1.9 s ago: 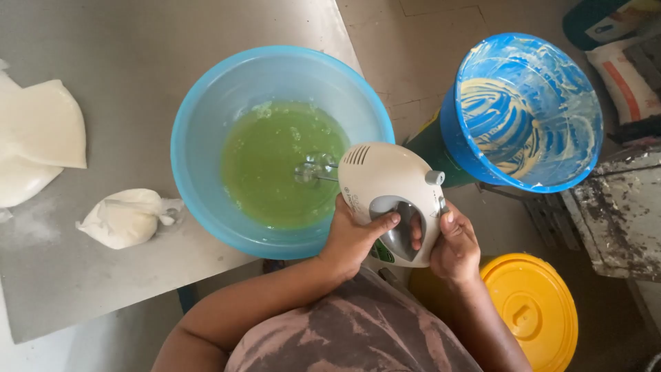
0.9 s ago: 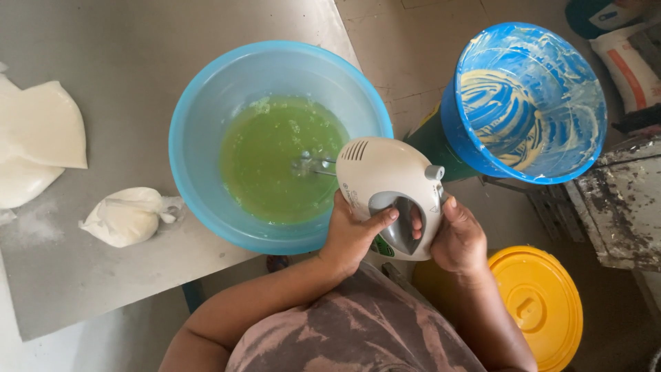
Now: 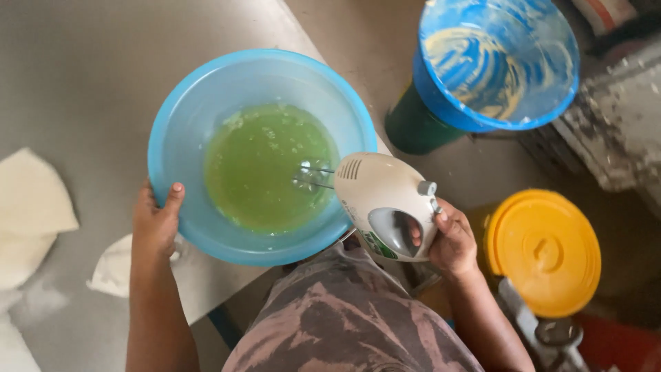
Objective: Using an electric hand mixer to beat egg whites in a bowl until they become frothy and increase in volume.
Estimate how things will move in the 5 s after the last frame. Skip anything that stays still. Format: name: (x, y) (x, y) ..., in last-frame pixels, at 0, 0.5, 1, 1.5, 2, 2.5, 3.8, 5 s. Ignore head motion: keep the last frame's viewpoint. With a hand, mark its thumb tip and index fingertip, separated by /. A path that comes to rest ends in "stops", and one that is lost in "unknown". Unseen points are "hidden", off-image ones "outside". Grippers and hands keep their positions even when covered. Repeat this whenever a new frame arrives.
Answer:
white electric hand mixer: (382, 198) (380, 214) (387, 216) (389, 218) (375, 219) (375, 224) (386, 228) (378, 219)
light blue translucent mixing bowl: (262, 158) (261, 154) (257, 153) (254, 151) (233, 159) (235, 160) (244, 156) (241, 155)
left hand: (178, 182)/(166, 171) (172, 176)/(156, 160) (165, 171)/(156, 150) (161, 166)/(147, 138) (146, 174)/(117, 156) (148, 175)/(124, 151) (155, 178)/(144, 150) (155, 171)/(131, 138)
right hand: (439, 217)/(419, 228) (437, 234)/(416, 247) (447, 234)/(421, 248) (449, 237)/(423, 250) (430, 235)/(413, 246) (429, 240)/(414, 252) (412, 261)/(411, 239) (403, 237)/(407, 227)

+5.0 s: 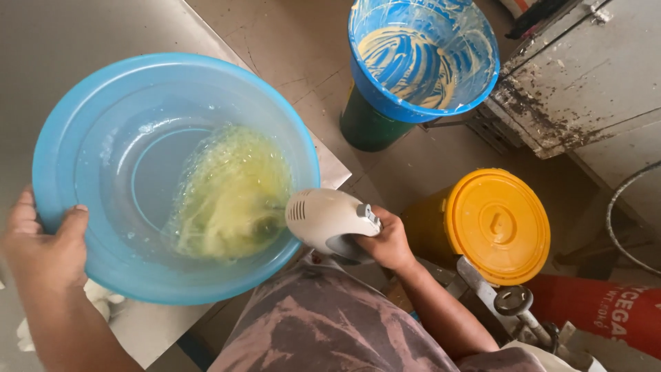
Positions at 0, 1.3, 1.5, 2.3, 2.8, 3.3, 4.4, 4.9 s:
left hand: (77, 210)/(44, 179) (80, 212)/(51, 178) (82, 214)/(58, 183) (85, 207)/(63, 168) (84, 209)/(58, 170) (85, 207)/(61, 169) (83, 210)/(64, 169) (82, 205)/(48, 162)

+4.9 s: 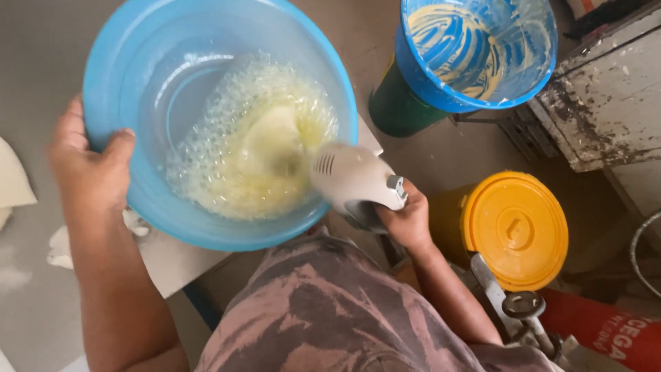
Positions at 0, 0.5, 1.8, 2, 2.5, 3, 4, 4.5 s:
light blue translucent mixing bowl: (220, 118) (221, 120) (221, 118) (222, 119) (220, 120) (218, 121) (211, 118) (206, 116)
left hand: (122, 134)/(94, 85) (122, 135)/(99, 92) (122, 136)/(109, 90) (124, 134)/(110, 84) (122, 137)/(113, 89) (120, 138)/(105, 87) (113, 139)/(96, 93) (104, 144)/(90, 96)

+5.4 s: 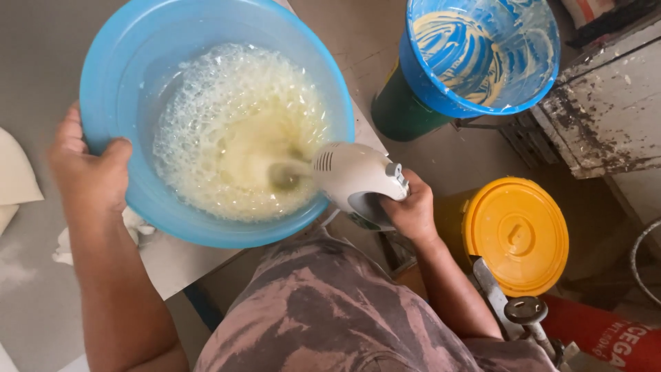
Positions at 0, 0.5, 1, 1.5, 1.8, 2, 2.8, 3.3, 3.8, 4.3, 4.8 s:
left hand: (117, 145)/(96, 95) (120, 140)/(113, 92) (122, 136)/(109, 87) (125, 134)/(99, 88) (128, 139)/(110, 94) (133, 140)/(105, 99) (124, 158)/(110, 102) (122, 153)/(105, 94) (125, 154)/(105, 96) (123, 154)/(99, 96) (125, 153)/(97, 97)
right hand: (385, 194)/(387, 184) (380, 201)/(388, 198) (380, 205)/(384, 198) (381, 205)/(382, 195) (375, 196)/(381, 186) (385, 195)/(386, 184) (384, 190)/(388, 180) (376, 196)/(381, 189) (376, 198)/(381, 188) (379, 198)/(382, 187) (380, 201)/(385, 192)

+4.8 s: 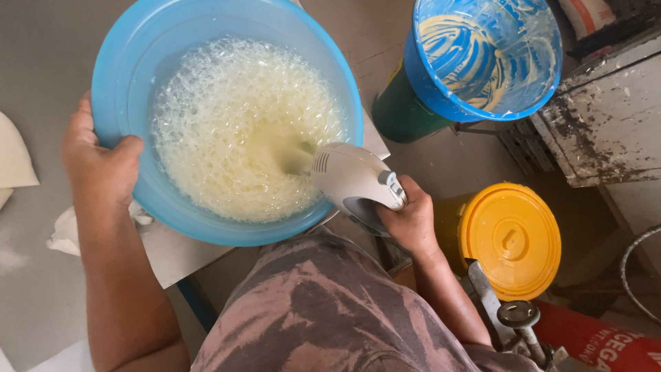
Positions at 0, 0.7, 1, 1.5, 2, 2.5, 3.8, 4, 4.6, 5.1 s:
white electric hand mixer: (356, 182) (366, 173) (366, 170) (363, 173) (364, 176) (354, 185) stops
left hand: (128, 144)/(103, 86) (127, 152)/(113, 97) (131, 147)/(103, 88) (129, 153)/(109, 95) (131, 158)/(119, 104) (128, 157)/(114, 102) (132, 152)/(118, 99) (132, 154)/(122, 101) (133, 154)/(118, 102) (132, 154)/(111, 102)
right hand: (382, 203)/(386, 194) (385, 191)/(390, 172) (384, 189)/(389, 173) (384, 188)/(392, 178) (388, 190)/(392, 173) (383, 197)/(385, 187) stops

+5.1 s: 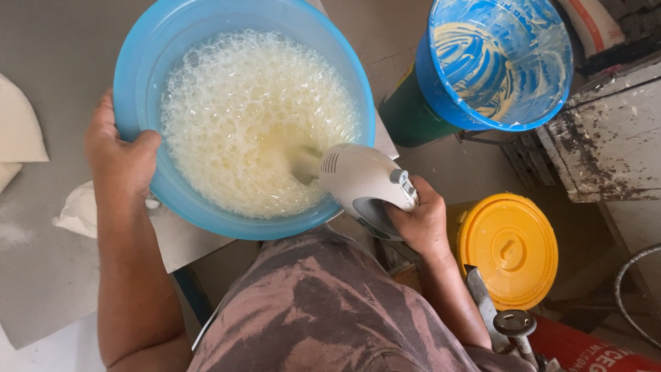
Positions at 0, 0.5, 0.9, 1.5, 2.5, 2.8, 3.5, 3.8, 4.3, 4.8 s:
white electric hand mixer: (366, 184) (370, 178) (367, 165) (367, 172) (369, 165) (371, 177) (366, 180) stops
right hand: (388, 200)/(394, 187) (395, 191)/(400, 175) (387, 191)/(396, 177) (391, 190)/(396, 173) (390, 192)/(399, 175) (394, 192)/(400, 172) (390, 198)/(394, 177) (390, 198)/(395, 178) stops

